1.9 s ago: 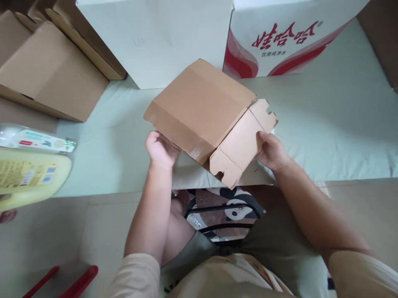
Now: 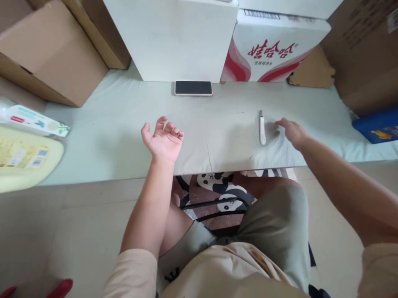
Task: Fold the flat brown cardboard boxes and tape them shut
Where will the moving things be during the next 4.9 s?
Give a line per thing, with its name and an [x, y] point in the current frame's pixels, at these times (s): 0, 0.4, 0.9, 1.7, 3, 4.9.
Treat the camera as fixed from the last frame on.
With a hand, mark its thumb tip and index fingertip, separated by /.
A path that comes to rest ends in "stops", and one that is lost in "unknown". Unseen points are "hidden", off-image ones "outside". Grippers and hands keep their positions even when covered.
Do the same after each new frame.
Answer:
brown cardboard box: [57, 55] [57, 55] [57, 55] [108, 72] [208, 136] [202, 135]
left hand: [143, 121]/[162, 120] [125, 128]/[141, 126] [113, 135]/[114, 132] [71, 139]/[84, 142] [175, 122]/[167, 114] [162, 116]/[165, 113]
right hand: [282, 120]/[272, 126] [231, 119]/[232, 121] [90, 104]/[82, 96] [100, 80]/[105, 94] [239, 134]/[237, 120] [238, 135]/[239, 116]

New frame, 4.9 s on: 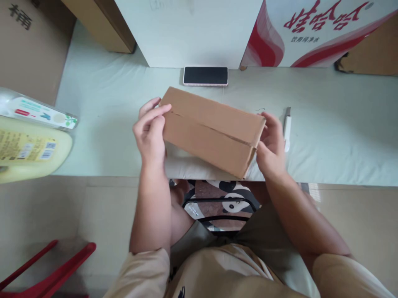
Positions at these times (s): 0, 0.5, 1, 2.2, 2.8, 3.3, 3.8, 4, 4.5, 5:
brown cardboard box: [211, 132] [192, 83] [236, 85] [221, 116] [224, 117] stops
white utility knife: [287, 130] [287, 130] [287, 130] [287, 130] [287, 130] [283, 131] [305, 185] [275, 186] [261, 186] [258, 185]
left hand: [162, 114]/[166, 109] [160, 112]/[172, 117] unknown
right hand: [254, 142]/[259, 117] [222, 152]/[225, 123] [251, 156]/[261, 120] [247, 153]/[231, 138] [271, 132]/[275, 122] [286, 134]/[274, 125] [286, 178]/[264, 172] [258, 174]/[241, 169] [247, 175]/[236, 173] [243, 176]/[233, 173]

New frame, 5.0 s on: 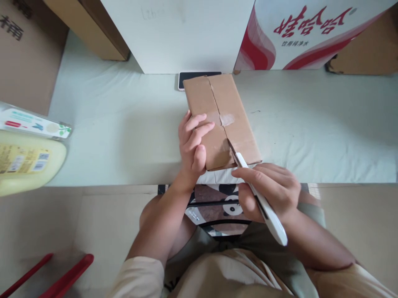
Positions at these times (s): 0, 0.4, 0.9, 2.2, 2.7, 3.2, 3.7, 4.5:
brown cardboard box: [221, 122] [222, 122] [220, 121] [205, 120] [217, 113] [217, 115] [217, 112] [216, 111]
white utility knife: [256, 190] [266, 209] [313, 176] [267, 135] [267, 135] [267, 135] hidden hidden
left hand: [199, 148]/[213, 124] [200, 150]/[215, 126] [197, 150]/[213, 125] [174, 144]/[188, 126] [161, 129]/[182, 122] [176, 133]/[174, 119] [182, 136]/[174, 110] [182, 127]/[177, 125]
right hand: [240, 181]/[231, 179] [246, 189]/[236, 190] [309, 170]/[286, 174] [243, 143]/[238, 136] [256, 141]/[253, 125] [246, 149]/[254, 124] [248, 145]/[255, 123] [248, 145]/[254, 125]

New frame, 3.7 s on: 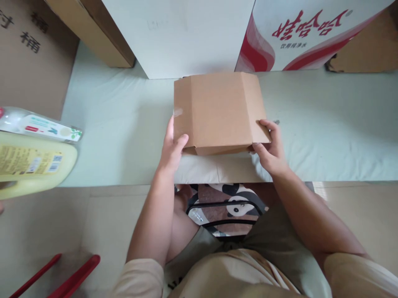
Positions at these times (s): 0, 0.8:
left hand: [186, 136]/[178, 113] [186, 128]/[181, 126]

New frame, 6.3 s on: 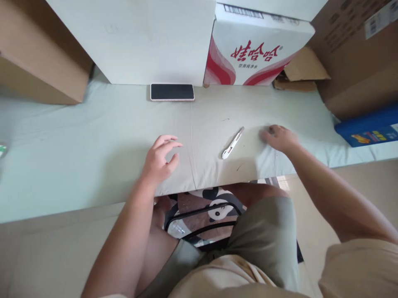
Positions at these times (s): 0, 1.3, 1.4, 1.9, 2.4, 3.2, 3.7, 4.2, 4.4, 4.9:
brown cardboard box: [42, 58] outside outside [181, 145] [181, 146] [182, 151] [170, 150] [150, 100] [158, 107] [181, 126]
left hand: [175, 153]/[182, 149] [107, 147]/[109, 135] [82, 147]/[84, 135] [77, 157]/[108, 125] [98, 163]/[140, 145] [129, 143]/[129, 131] [104, 149]/[113, 137] [118, 138]/[127, 136] [127, 133]/[142, 133] unknown
right hand: [262, 132]/[267, 131] outside [0, 72]/[22, 88] [212, 145]/[227, 133] [215, 145]/[218, 126] [227, 156]/[213, 144] [229, 145]/[221, 128] [204, 178]/[203, 133] [202, 175]/[205, 131] [208, 168]/[196, 135]

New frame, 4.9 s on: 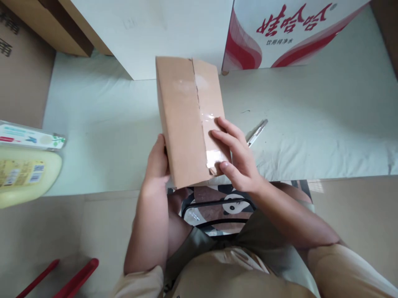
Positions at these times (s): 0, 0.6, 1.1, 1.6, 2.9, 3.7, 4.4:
brown cardboard box: [193, 121] [192, 136] [190, 136] [193, 135] [200, 137] [197, 135] [196, 135]
white utility knife: [256, 135] [256, 135] [256, 135] [256, 135] [256, 168] [220, 170] [226, 173]
right hand: [219, 167]/[208, 132] [220, 164]/[200, 146] [222, 162]/[201, 153] [247, 134]/[249, 135] [232, 170]/[219, 151] [205, 160]/[205, 160] [211, 164]/[210, 165]

